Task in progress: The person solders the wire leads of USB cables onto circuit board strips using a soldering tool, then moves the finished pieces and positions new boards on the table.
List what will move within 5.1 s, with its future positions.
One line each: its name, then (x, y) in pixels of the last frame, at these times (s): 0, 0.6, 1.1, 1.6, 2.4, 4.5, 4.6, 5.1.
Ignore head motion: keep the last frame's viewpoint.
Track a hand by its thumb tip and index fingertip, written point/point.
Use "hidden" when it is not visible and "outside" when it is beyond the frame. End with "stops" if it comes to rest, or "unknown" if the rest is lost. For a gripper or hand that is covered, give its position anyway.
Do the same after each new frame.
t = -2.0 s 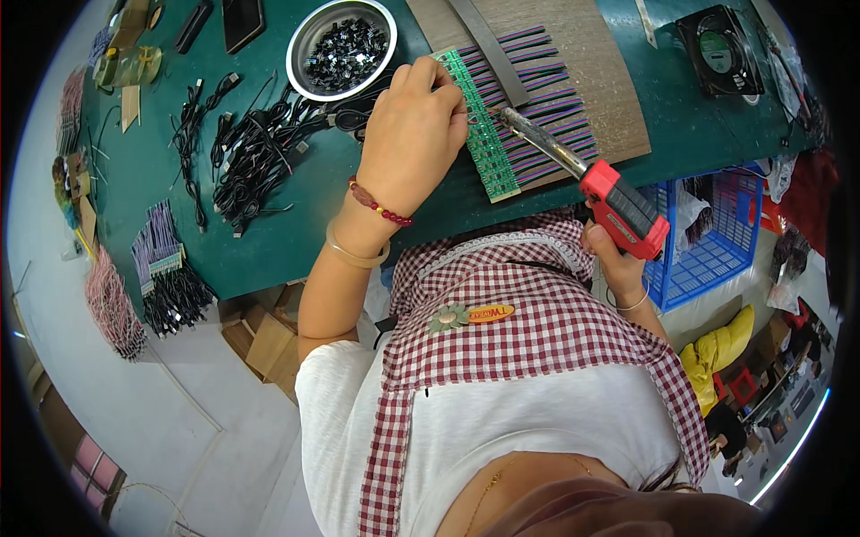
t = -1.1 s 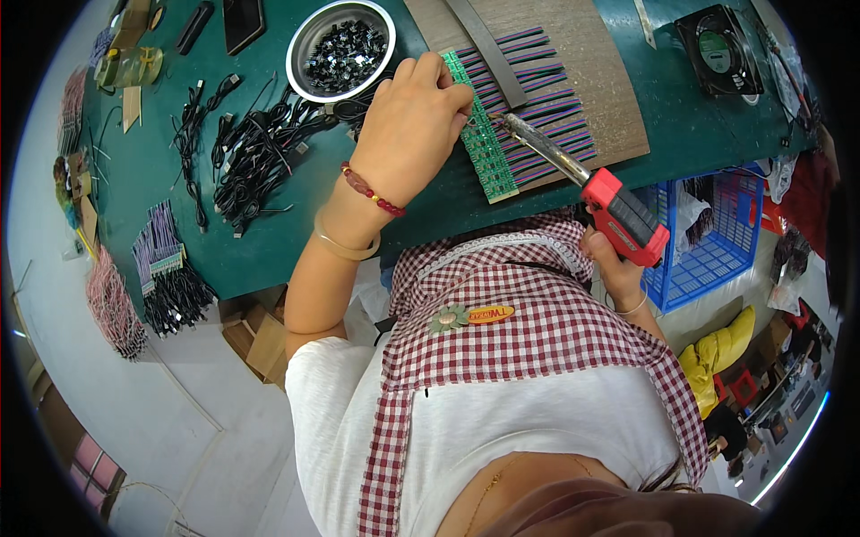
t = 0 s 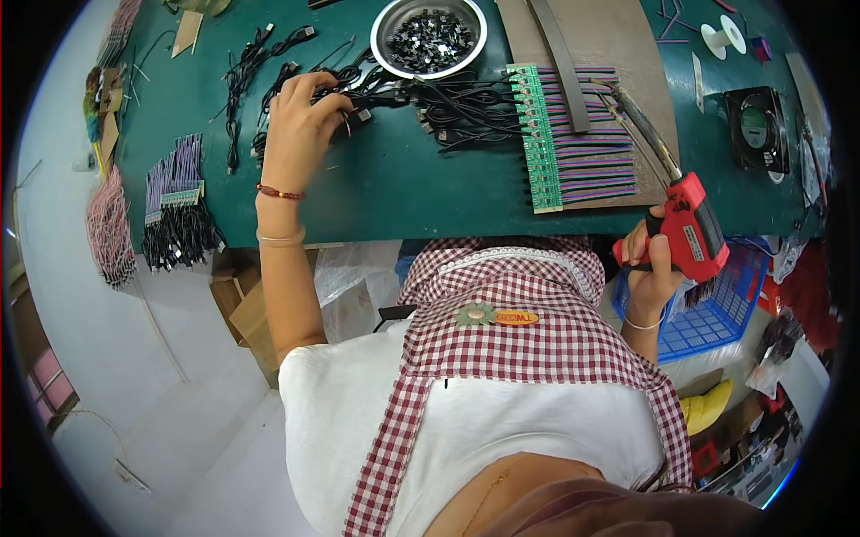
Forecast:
red soldering gun: (687, 209) (625, 122) (639, 133) (629, 129) (647, 215) (631, 260) (633, 260) (672, 240)
black USB cable: (339, 111) (492, 184) (529, 188) (525, 186) (447, 128) (446, 126) (445, 126) (455, 134)
left hand: (332, 111)/(343, 95) (515, 161)/(514, 177) (551, 195)/(548, 187) (536, 182)/(538, 178) (520, 143)/(517, 141) (524, 145)/(523, 139) (525, 145)/(524, 139) (508, 153)/(498, 118)
right hand: (658, 236)/(656, 204) (578, 178)/(588, 152) (584, 187)/(586, 168) (578, 187)/(582, 172) (612, 247)/(624, 232) (597, 283)/(604, 270) (601, 284)/(606, 270) (635, 260)/(641, 233)

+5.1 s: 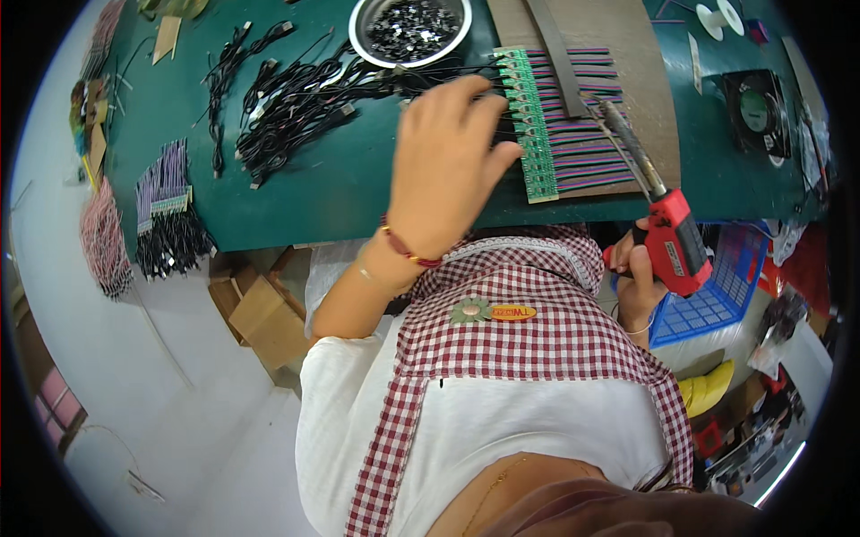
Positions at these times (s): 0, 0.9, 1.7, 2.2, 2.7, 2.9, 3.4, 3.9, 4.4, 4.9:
red soldering gun: (672, 226) (696, 212) (595, 119) (607, 122) (610, 120) (613, 119) (657, 150) (633, 240) (626, 247) (622, 245)
black USB cable: (438, 123) (457, 139) (457, 139) (457, 139) (457, 139) (457, 139) hidden hidden hidden hidden
black USB cable: hidden (314, 136) (494, 199) (498, 208) (503, 193) (508, 197) (429, 132) stops
left hand: (496, 141)/(483, 104) (318, 125)/(306, 119) (498, 199)/(497, 182) (530, 213)/(518, 209) (528, 193)/(519, 190) (530, 190)/(521, 189) (519, 151)/(515, 145) (514, 137)/(512, 133) stops
right hand: (634, 247)/(639, 218) (662, 230)/(662, 202) (550, 188)/(555, 172) (557, 197)/(571, 145) (560, 188)/(566, 173) (559, 187)/(567, 173) (614, 193)/(610, 191) (604, 269)/(608, 256) (599, 273)/(602, 262) (595, 274)/(600, 259)

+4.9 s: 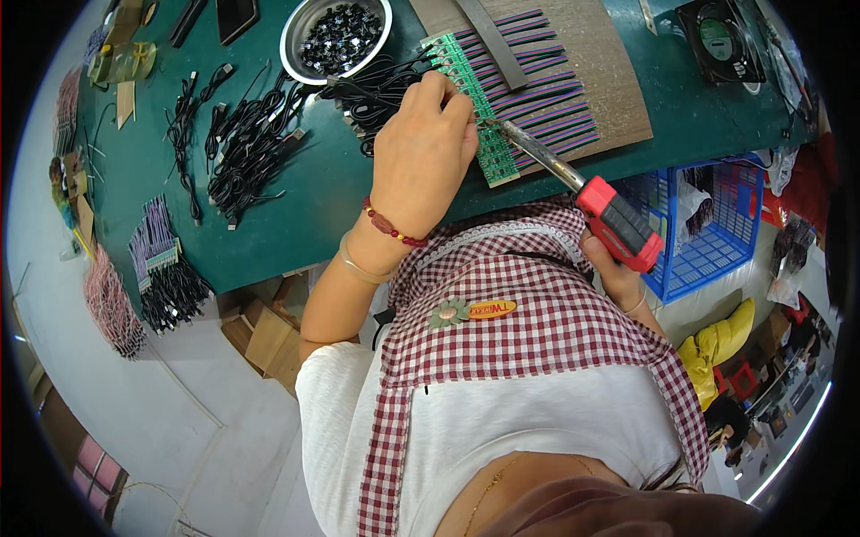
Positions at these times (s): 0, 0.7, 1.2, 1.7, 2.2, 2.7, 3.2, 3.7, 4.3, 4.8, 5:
red soldering gun: (605, 209) (614, 216) (609, 218) (610, 213) (604, 210) (613, 213) (618, 210) (706, 213) (796, 160) (801, 199) (801, 195)
black USB cable: (371, 141) (371, 140) (372, 137) (372, 136) (371, 138) (373, 139) (373, 143) (378, 131) (373, 132) (415, 166) (415, 166)
left hand: (467, 125)/(462, 120) (467, 124)/(463, 119) (465, 124)/(465, 117) (466, 124)/(465, 117) (463, 123)/(460, 114) (466, 125)/(462, 117) (465, 127)/(464, 120) (468, 124)/(465, 113) (449, 141)/(446, 132) (283, 172)/(269, 159) (264, 176)/(254, 172)
right hand: (581, 245)/(584, 229) (589, 248)/(589, 230) (583, 250)/(586, 236) (584, 247)/(585, 231) (580, 246)/(580, 228) (585, 246)/(586, 231) (587, 246)/(586, 234) (673, 231)/(670, 191) (776, 136)/(773, 133) (786, 186)/(782, 171) (785, 186)/(782, 167)

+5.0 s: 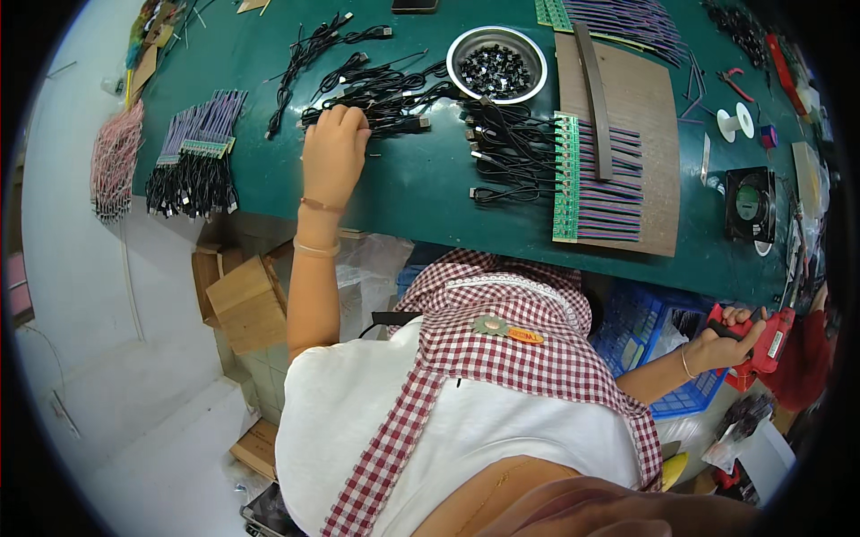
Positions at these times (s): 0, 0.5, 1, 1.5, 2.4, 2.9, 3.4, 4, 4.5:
red soldering gun: (774, 333) (771, 331) (765, 310) (742, 258) (646, 179) (640, 184) (650, 195) (642, 299) (622, 306)
black USB cable: hidden (397, 111) (393, 122) (418, 115) (525, 226) (542, 224) (534, 226) (465, 156) (463, 156)
left hand: (365, 133)/(361, 124) (407, 106)/(401, 102) (397, 106)/(393, 104) (438, 103)/(429, 106) (575, 232)/(570, 226) (565, 216)/(572, 212) (575, 216)/(576, 210) (552, 196)/(556, 189) (554, 193)/(558, 185)
right hand: (762, 323)/(764, 310) (757, 327)/(758, 304) (749, 312)/(749, 283) (713, 275)/(713, 245) (604, 230)/(610, 212) (599, 225)/(606, 214) (595, 227)/(603, 213) (616, 319)/(621, 298) (596, 325)/(603, 313)

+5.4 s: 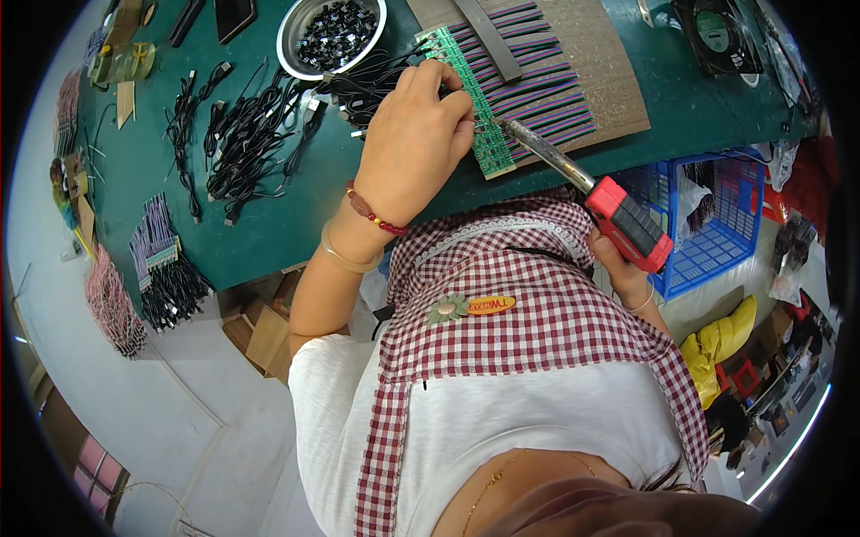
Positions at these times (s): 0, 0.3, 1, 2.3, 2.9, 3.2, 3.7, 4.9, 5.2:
red soldering gun: (615, 209) (616, 209) (610, 216) (663, 176) (614, 113) (581, 84) (575, 82) (617, 219) (611, 223)
black USB cable: (363, 133) (363, 132) (367, 133) (422, 151) hidden hidden hidden hidden hidden
black USB cable: hidden hidden hidden (235, 188) (380, 185) (462, 189) (464, 184) (389, 164) (390, 167)
left hand: (465, 122)/(461, 112) (465, 122)/(461, 112) (467, 126)/(462, 116) (260, 201)/(258, 187) (418, 159)/(412, 154) (491, 169)/(485, 161) (495, 164)/(491, 161) (471, 143)/(466, 146) (471, 143)/(470, 144)
right hand: (589, 244)/(593, 228) (590, 243)/(594, 228) (588, 248)/(591, 232) (638, 208)/(627, 175) (558, 177)/(570, 135) (528, 155)/(527, 140) (537, 155)/(539, 141) (588, 252)/(590, 234) (583, 254)/(587, 239)

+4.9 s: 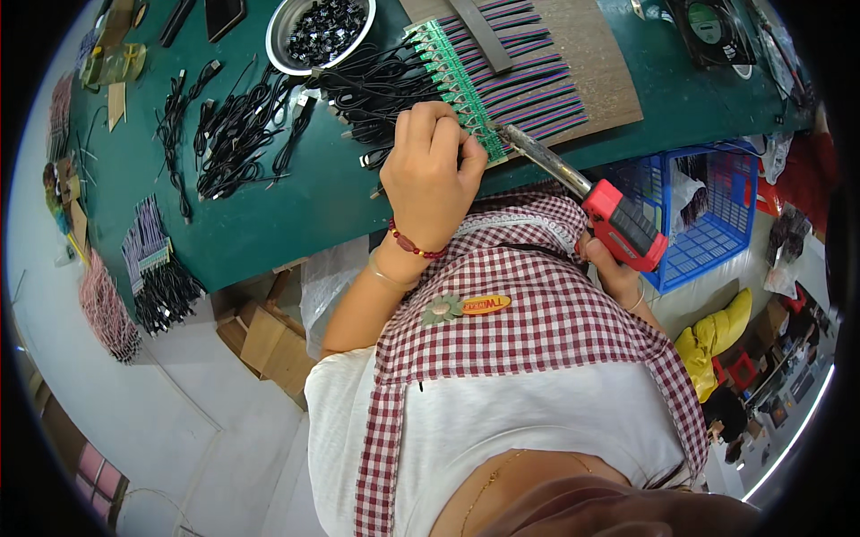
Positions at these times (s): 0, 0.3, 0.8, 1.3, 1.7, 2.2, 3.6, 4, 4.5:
red soldering gun: (611, 212) (605, 216) (615, 220) (609, 225) (622, 219) (623, 211) (656, 156) (552, 91) (550, 107)
black USB cable: hidden hidden hidden hidden hidden hidden (295, 176) (434, 183) (445, 195)
left hand: (461, 138)/(457, 140) (462, 137)/(460, 139) (463, 136)/(462, 133) (463, 136)/(465, 129) (464, 136)/(465, 129) (458, 141)/(454, 133) (311, 159)/(306, 160) (461, 166)/(457, 170) (477, 182)/(469, 185)
right hand: (583, 246)/(584, 228) (577, 248)/(581, 233) (585, 251)/(588, 237) (581, 253)/(586, 241) (593, 250)/(596, 222) (593, 241)/(591, 228) (611, 196)/(606, 157) (504, 163)/(501, 128) (503, 171)/(504, 144)

